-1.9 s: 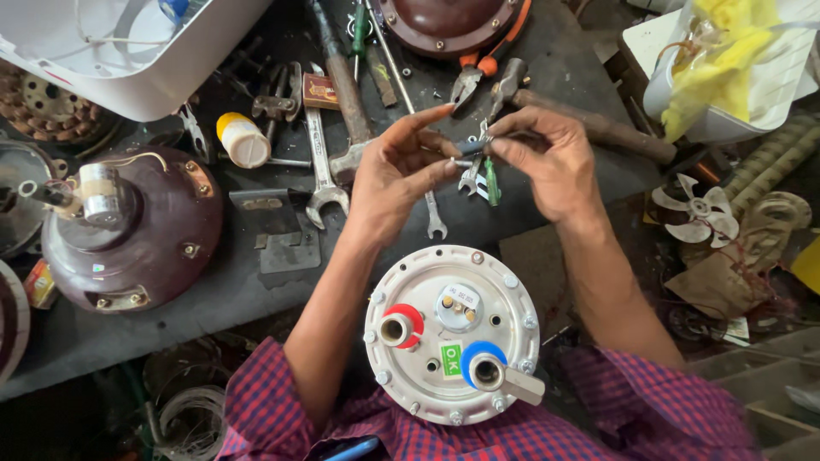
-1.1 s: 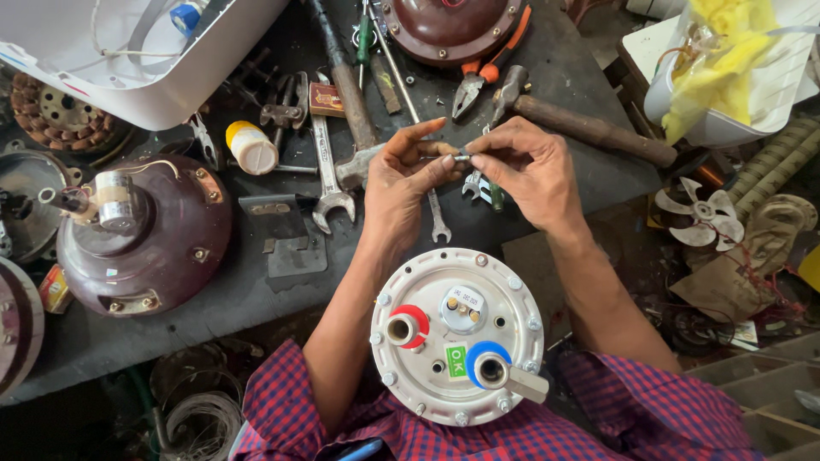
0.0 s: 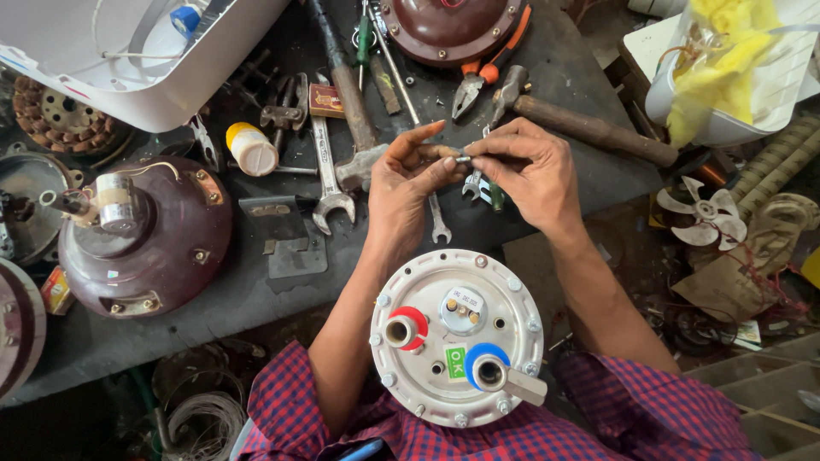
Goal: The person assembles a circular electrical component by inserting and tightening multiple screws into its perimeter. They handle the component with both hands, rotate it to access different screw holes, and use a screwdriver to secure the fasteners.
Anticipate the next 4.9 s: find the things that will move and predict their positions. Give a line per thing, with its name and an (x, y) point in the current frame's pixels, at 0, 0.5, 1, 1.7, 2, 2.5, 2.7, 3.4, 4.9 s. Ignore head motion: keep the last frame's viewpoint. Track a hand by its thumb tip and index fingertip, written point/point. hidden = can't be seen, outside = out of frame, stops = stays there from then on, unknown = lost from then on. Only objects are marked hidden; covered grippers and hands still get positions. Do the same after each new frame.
round metal heater tank with red and blue pipe fittings: (457, 338) (457, 338) (457, 338) (458, 340) (454, 349) (456, 378) (462, 392) (480, 420) (440, 405)
small silver bolt: (463, 159) (462, 158) (459, 165) (448, 250) (437, 269) (436, 297) (435, 312) hidden hidden
left hand: (452, 163)/(443, 126) (451, 161)/(442, 130) (453, 167)/(438, 133) (417, 272)/(421, 215) (412, 278)/(416, 220) (411, 301)/(407, 233) (414, 311)/(407, 243) (428, 337)/(403, 263) (427, 327)/(413, 250)
right hand: (477, 162)/(474, 148) (475, 170)/(470, 151) (462, 177)/(460, 151) (461, 256)/(453, 234) (451, 277)/(431, 256) (449, 316)/(429, 290) (456, 334)/(445, 306) (450, 343)/(455, 307) (483, 261)/(472, 245)

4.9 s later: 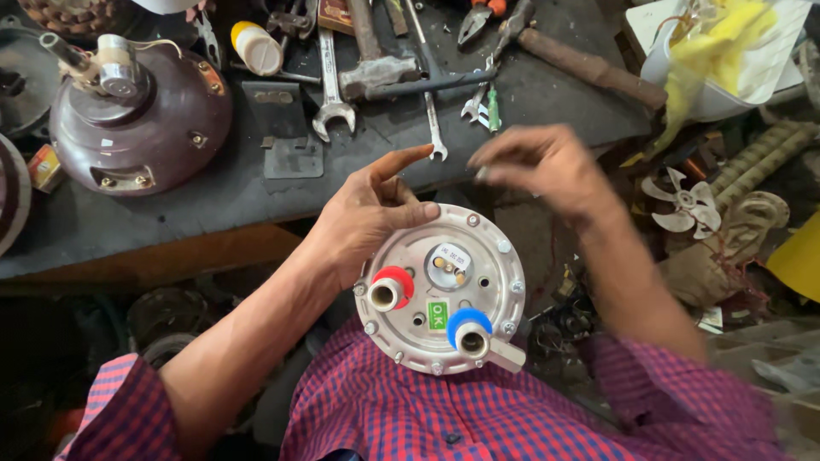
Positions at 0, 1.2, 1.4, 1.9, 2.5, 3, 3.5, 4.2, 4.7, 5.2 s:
round metal heater tank with red and blue pipe fittings: (441, 288) (453, 292) (453, 288) (456, 292) (456, 307) (457, 305) (452, 302) (455, 299) (455, 297) (445, 295)
left hand: (437, 214)/(430, 152) (448, 216)/(431, 151) (447, 212)/(428, 149) (454, 216)/(433, 149) (458, 227)/(435, 152) (456, 228)/(428, 153) (450, 224)/(422, 152) (449, 225)/(420, 155) (446, 222)/(419, 153) (445, 217)/(424, 142)
right hand: (493, 179)/(485, 163) (458, 212)/(453, 194) (457, 206)/(451, 188) (470, 215)/(440, 182) (461, 227)/(430, 195) (459, 222)/(445, 199) (462, 214)/(452, 214) (452, 228)/(445, 224) (451, 217)/(439, 223) (456, 222)/(437, 221)

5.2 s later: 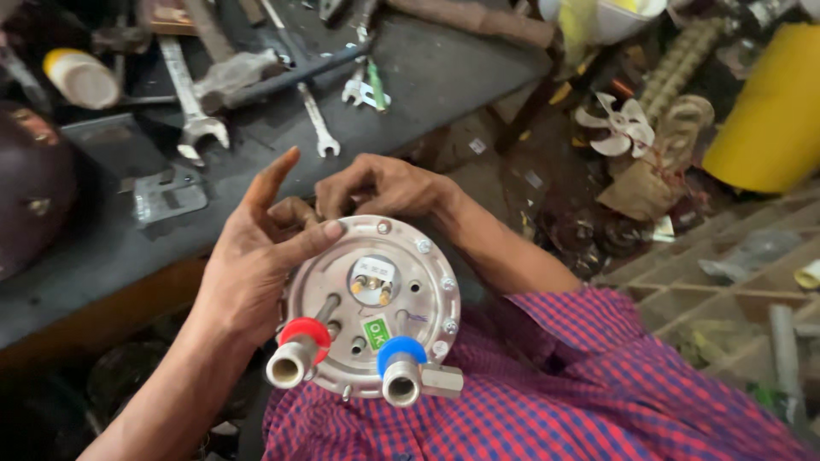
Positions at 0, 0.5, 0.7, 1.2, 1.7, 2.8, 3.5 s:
round metal heater tank with red and blue pipe fittings: (370, 307) (370, 302) (373, 304) (373, 305) (374, 301) (377, 301) (398, 297)
left hand: (335, 232)/(297, 154) (333, 226)/(293, 150) (339, 228)/(299, 152) (338, 228)/(298, 154) (337, 225)/(295, 151) (341, 227)/(294, 149) (367, 221)/(320, 144)
right hand: (352, 233)/(338, 234) (362, 222)/(336, 229) (355, 227)/(332, 225) (351, 216)/(345, 212) (356, 219)/(348, 207) (356, 215)/(346, 197) (383, 216)/(365, 192)

